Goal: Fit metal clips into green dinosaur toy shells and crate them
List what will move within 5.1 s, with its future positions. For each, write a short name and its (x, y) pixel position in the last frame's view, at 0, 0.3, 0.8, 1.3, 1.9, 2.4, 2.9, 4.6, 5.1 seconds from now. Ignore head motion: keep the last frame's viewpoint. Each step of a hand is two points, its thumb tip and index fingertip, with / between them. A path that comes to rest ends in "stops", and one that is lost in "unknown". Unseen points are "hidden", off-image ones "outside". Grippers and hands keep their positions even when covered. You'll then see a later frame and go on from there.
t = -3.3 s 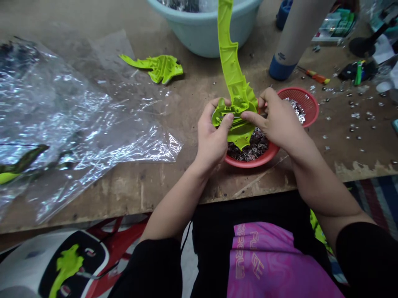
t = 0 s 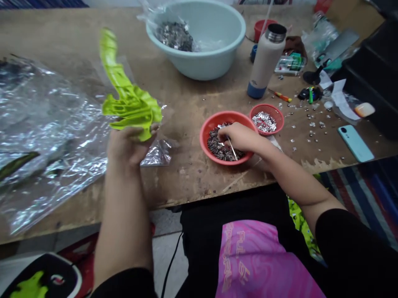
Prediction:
green dinosaur toy shell: (129, 99) (202, 81) (209, 102) (218, 102) (220, 105) (223, 108) (223, 107) (230, 111) (216, 109)
blue-handled screwdriver: (231, 145) (247, 119) (260, 113) (246, 125) (256, 120) (251, 127) (250, 125) hidden hidden
small metal clip: hidden hidden (242, 104) (224, 121) (231, 119) (228, 123) (227, 120) (230, 118) hidden
left hand: (153, 129)/(144, 119) (212, 117)/(208, 94) (220, 119)/(208, 100) (224, 119)/(215, 110) (231, 126)/(219, 109) (232, 125)/(220, 108) (234, 129)/(225, 115) (234, 128)/(227, 110) (223, 119)/(210, 97)
right hand: (227, 143)/(221, 145) (228, 119)/(236, 113) (238, 106)/(248, 101) (224, 123)/(236, 112) (228, 118)/(241, 114) (223, 127)/(238, 121) (227, 117)/(240, 116) unknown

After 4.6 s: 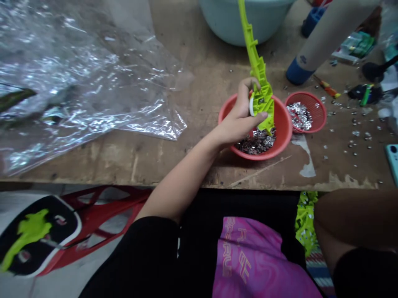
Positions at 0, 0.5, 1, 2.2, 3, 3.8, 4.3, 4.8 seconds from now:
green dinosaur toy shell: (261, 91) (247, 84) hidden (266, 87) (257, 136) (262, 122) (262, 100) (264, 103)
blue-handled screwdriver: hidden hidden hidden (288, 126) (291, 127) (315, 98) (266, 106) (264, 111)
left hand: (262, 115)/(260, 88) (254, 99)/(244, 64) unknown

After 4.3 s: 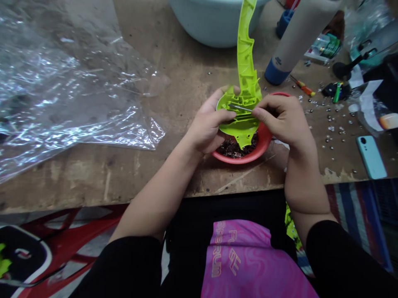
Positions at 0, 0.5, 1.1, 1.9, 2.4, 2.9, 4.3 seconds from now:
green dinosaur toy shell: (244, 103) (246, 106) (245, 105) (275, 82) outside hidden hidden
blue-handled screwdriver: (248, 109) (247, 114) (284, 76) (317, 73) hidden hidden hidden
left hand: (236, 113)/(240, 92) (245, 107)/(240, 99) (246, 111)/(232, 101) (232, 87)/(240, 83) unknown
right hand: (247, 107)/(253, 117) (243, 117)/(264, 108) (267, 80)/(260, 104) (326, 57)/(283, 69) (361, 204)/(361, 217) (312, 221)/(310, 223) (265, 235)/(268, 234)

